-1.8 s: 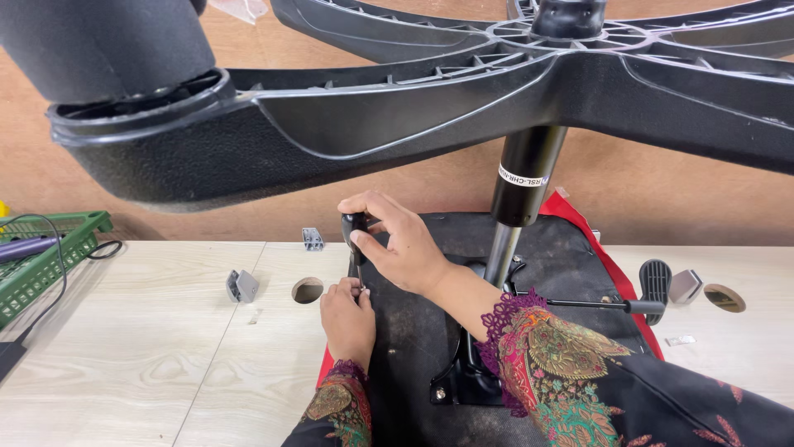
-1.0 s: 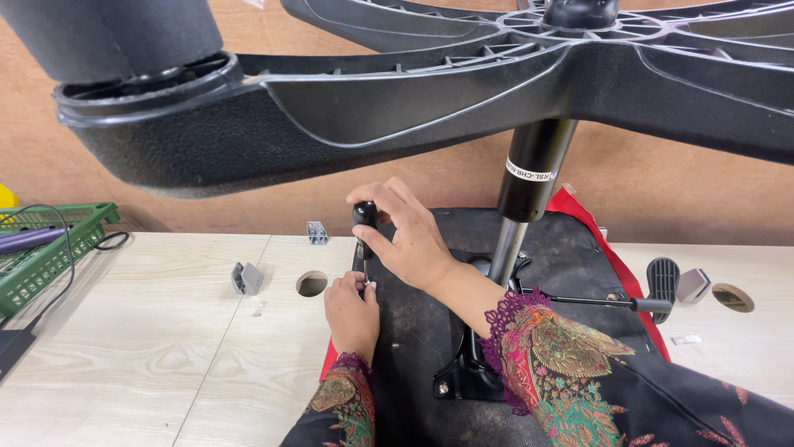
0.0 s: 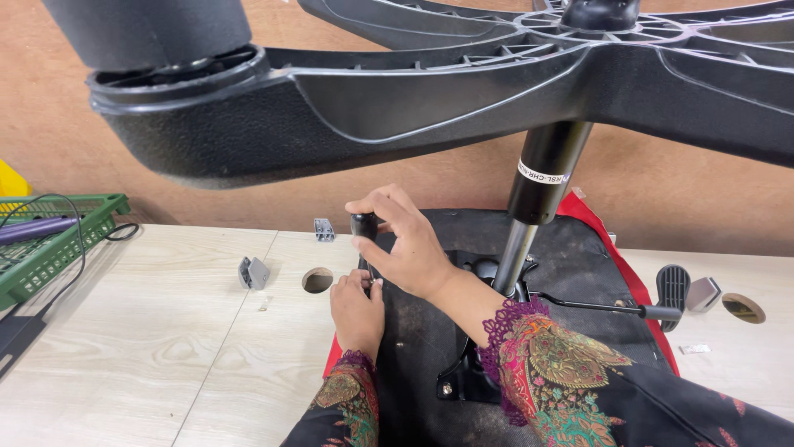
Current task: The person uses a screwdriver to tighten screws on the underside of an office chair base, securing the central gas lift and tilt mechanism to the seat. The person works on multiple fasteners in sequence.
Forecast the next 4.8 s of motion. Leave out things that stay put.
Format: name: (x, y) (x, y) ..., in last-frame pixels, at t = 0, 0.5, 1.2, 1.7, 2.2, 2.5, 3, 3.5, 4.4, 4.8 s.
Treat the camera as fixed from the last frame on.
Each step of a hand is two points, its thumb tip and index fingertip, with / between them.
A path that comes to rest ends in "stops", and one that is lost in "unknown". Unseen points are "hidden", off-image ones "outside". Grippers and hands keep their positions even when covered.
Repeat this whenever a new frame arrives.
right hand: (358, 241)/(350, 209) (360, 236)/(366, 204) (347, 237)/(346, 211) (356, 229)/(344, 201) (354, 236)/(341, 207) (355, 236)/(345, 203) (357, 234)/(348, 202) (358, 233)/(351, 202) (354, 237)/(349, 212) (355, 240)/(353, 214)

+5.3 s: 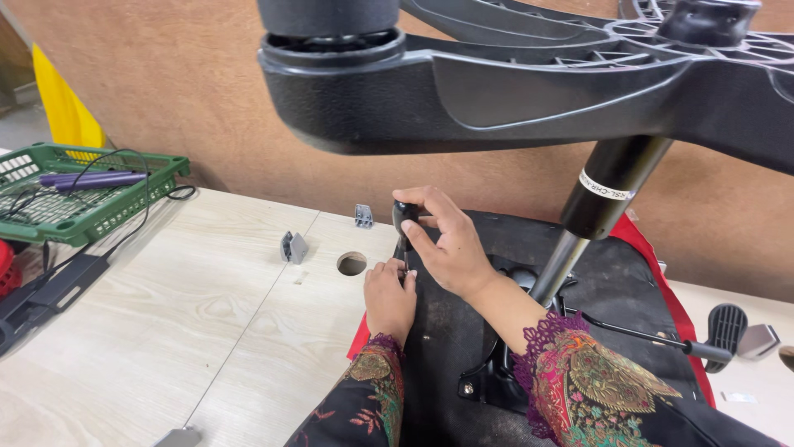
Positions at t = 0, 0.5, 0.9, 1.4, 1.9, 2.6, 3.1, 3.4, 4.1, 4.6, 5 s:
right hand: (405, 225)/(396, 197) (413, 225)/(414, 194) (406, 219)/(408, 196) (404, 220)/(397, 192) (417, 218)/(404, 190) (408, 222)/(404, 195) (403, 224)/(403, 199) (412, 217)/(400, 192) (406, 223)/(402, 198) (416, 217)/(412, 193) (416, 224)/(413, 196)

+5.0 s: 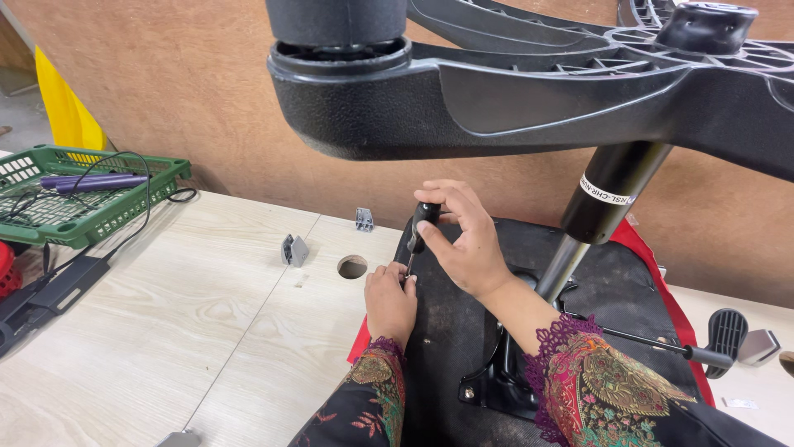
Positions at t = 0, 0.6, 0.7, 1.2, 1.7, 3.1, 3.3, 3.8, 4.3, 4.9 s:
black-handled screwdriver: (419, 235) (415, 236) (414, 236) (433, 228) (446, 229) (446, 226) (444, 233) (442, 229) (432, 232) (440, 226)
right hand: (421, 226)/(418, 198) (407, 229)/(415, 205) (414, 228)/(413, 202) (425, 226)/(419, 201) (446, 230)/(433, 199) (440, 229)/(434, 198) (437, 231)/(433, 204) (443, 223)/(435, 193) (427, 233)/(424, 205) (430, 224)/(430, 200)

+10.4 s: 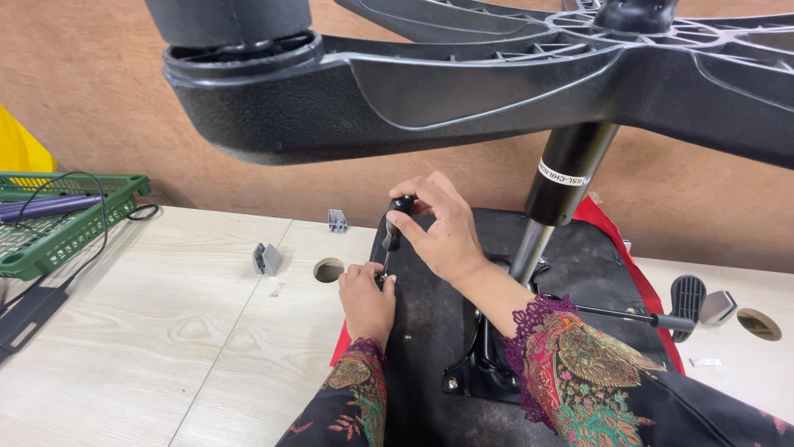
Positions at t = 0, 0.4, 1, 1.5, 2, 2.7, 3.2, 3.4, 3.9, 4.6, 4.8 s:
black-handled screwdriver: (393, 232) (387, 233) (385, 238) (387, 240) (385, 235) (378, 242) (380, 243) stops
right hand: (393, 216)/(396, 195) (394, 219)/(385, 194) (376, 230)/(380, 204) (376, 232)/(375, 215) (387, 224)/(371, 201) (380, 239)/(365, 210) (377, 246)/(369, 217) (386, 231)/(371, 206) (383, 238)/(375, 213) (376, 241)/(375, 219) (386, 231)/(377, 210)

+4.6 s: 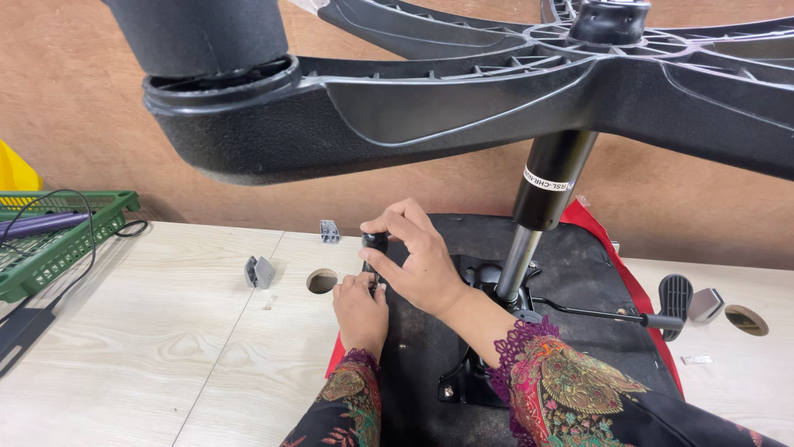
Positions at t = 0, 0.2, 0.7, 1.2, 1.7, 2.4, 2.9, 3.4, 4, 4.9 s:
right hand: (367, 251)/(365, 230) (376, 240)/(366, 221) (369, 249)/(361, 224) (370, 244)/(372, 232) (380, 237)/(371, 218) (387, 234)/(372, 209) (369, 247)/(374, 227) (380, 238)/(378, 219) (385, 235)/(374, 210) (385, 234)/(390, 212)

